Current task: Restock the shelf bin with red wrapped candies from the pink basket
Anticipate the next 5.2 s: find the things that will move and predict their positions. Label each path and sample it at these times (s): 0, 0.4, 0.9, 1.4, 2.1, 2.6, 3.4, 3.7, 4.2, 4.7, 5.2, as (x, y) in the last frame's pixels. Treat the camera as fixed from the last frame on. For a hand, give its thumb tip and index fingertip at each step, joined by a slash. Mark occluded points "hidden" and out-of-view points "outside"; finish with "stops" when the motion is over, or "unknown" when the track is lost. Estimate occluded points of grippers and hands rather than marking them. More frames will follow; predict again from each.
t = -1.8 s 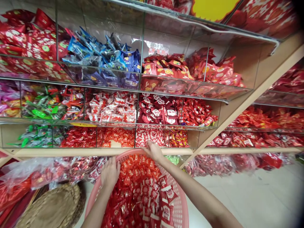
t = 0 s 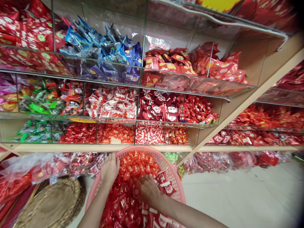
red and white wrapped candies: (140, 189) (146, 150) (149, 141) (150, 141) hidden hidden hidden hidden hidden hidden hidden
right hand: (138, 193)/(137, 186) (145, 152)/(144, 153) (147, 141)/(146, 143) (146, 142)/(147, 145) (145, 143)/(145, 144) (148, 144)/(149, 140) (155, 152)/(155, 152) (154, 137)/(156, 138) (153, 138)/(155, 138) (154, 138)/(155, 139) (141, 161)/(145, 161)

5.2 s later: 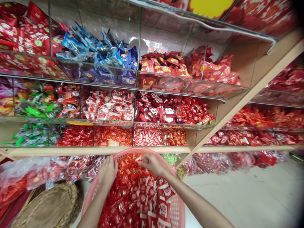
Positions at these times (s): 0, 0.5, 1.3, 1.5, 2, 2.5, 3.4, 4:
red and white wrapped candies: (139, 160) (135, 186) (133, 176) (140, 156) (144, 142) hidden hidden hidden
right hand: (140, 163)/(143, 163) (134, 193)/(134, 189) (132, 182)/(135, 179) (139, 158)/(141, 161) (139, 142)/(144, 146) unknown

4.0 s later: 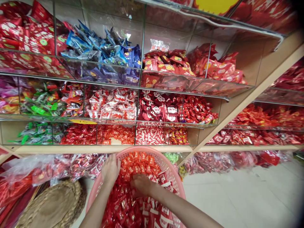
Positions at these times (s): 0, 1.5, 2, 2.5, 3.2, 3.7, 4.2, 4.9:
red and white wrapped candies: (134, 187) (150, 132) hidden hidden hidden hidden hidden hidden
red and white wrapped candies: hidden hidden hidden hidden (155, 177) (155, 174) (150, 153) (149, 137)
right hand: (134, 198)/(133, 189) (148, 137)/(146, 134) (148, 138)/(148, 138) (156, 172)/(155, 172) (156, 180)/(154, 180) (157, 176)/(155, 177) (151, 155)/(150, 156) (148, 142)/(146, 139)

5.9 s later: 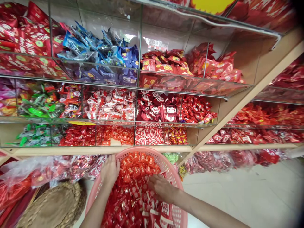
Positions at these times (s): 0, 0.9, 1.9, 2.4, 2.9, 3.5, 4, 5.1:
red and white wrapped candies: (150, 184) (153, 139) (151, 140) hidden hidden hidden hidden hidden
red and white wrapped candies: hidden hidden hidden hidden (148, 171) (152, 140) (153, 136) hidden
right hand: (153, 196)/(150, 189) (149, 141)/(151, 140) (147, 142)/(151, 144) (151, 151)/(154, 148) (149, 182)/(148, 174) (149, 143)/(149, 141) (149, 140)/(151, 135) (152, 177)/(152, 173)

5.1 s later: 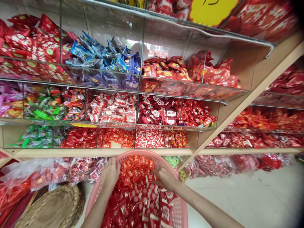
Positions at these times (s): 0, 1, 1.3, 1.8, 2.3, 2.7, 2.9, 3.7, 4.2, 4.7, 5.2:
pink plastic basket: (136, 199) (137, 188) (136, 188) (136, 193) (137, 197) (137, 199) (137, 198) (137, 189) (137, 190) (137, 196) (136, 193)
red and white wrapped candies: (155, 177) (150, 138) (149, 138) hidden hidden hidden hidden hidden hidden hidden hidden
red and white wrapped candies: hidden hidden hidden hidden (145, 189) (143, 198) (144, 194) (152, 140) (152, 140) hidden hidden
right hand: (152, 180)/(153, 176) (148, 138)/(151, 138) (147, 138)/(150, 138) (150, 143)/(152, 141) (146, 192)/(144, 187) (144, 202)/(141, 197) (140, 202)/(142, 196) (153, 145)/(150, 142) (153, 145)/(151, 142) unknown

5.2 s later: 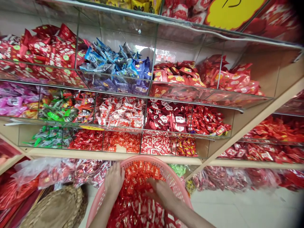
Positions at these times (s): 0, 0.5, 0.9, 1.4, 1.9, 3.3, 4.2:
red and white wrapped candies: (149, 187) (152, 143) (150, 142) (151, 144) hidden hidden hidden
red and white wrapped candies: hidden hidden hidden hidden hidden (157, 149) (152, 140)
right hand: (149, 192)/(147, 184) (149, 143)/(150, 140) (147, 143)/(148, 140) (148, 145)/(150, 142) (153, 145)/(156, 149) (156, 151)/(154, 149) (152, 145)/(149, 142)

